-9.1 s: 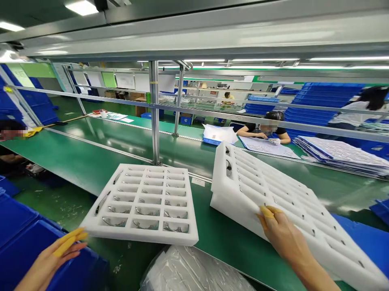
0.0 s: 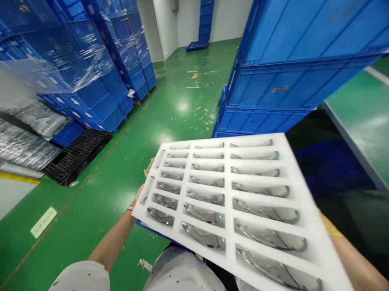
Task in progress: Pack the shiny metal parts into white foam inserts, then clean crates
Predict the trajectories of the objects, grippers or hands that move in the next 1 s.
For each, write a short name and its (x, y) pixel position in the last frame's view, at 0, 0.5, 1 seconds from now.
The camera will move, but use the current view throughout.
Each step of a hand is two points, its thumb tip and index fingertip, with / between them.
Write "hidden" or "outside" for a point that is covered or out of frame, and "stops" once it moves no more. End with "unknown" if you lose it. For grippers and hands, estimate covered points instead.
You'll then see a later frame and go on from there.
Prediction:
white foam tray of shiny metal parts: (222, 202) (201, 196) (195, 198)
left hand: (149, 185)/(152, 188) (152, 186)/(154, 185) (142, 179)/(144, 177)

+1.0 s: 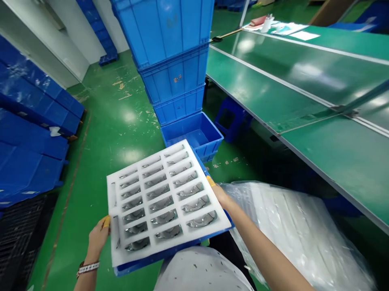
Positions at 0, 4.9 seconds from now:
white foam tray of shiny metal parts: (163, 202) (129, 204)
left hand: (105, 224)/(108, 220) (136, 211)/(134, 202)
right hand: (205, 176)/(200, 186) (224, 210)/(223, 208)

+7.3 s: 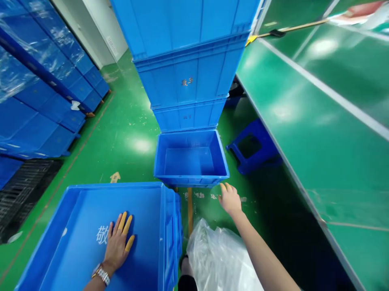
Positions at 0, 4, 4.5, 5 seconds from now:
empty blue plastic crate: (191, 158) (123, 221) (122, 225) (94, 202)
left hand: (131, 233)/(131, 216) outside outside outside

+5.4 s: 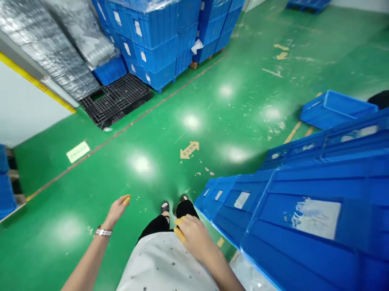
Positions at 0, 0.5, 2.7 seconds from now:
blue plastic crate with torn label: hidden (313, 167) (321, 161)
left hand: (131, 199)/(131, 196) (182, 158)/(183, 159) (251, 132)/(245, 133)
right hand: (178, 230)/(177, 230) (208, 162)/(204, 162) (262, 160)/(261, 160)

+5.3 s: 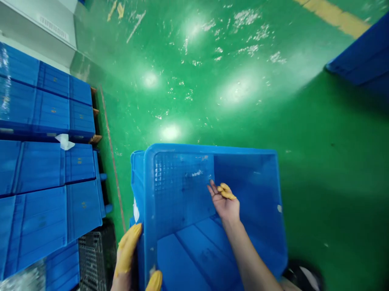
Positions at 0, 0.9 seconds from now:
blue plastic crate with torn label: (204, 218) outside
left hand: (157, 267)/(134, 225) (158, 261)/(144, 222)
right hand: (221, 193)/(220, 185) outside/(295, 262)

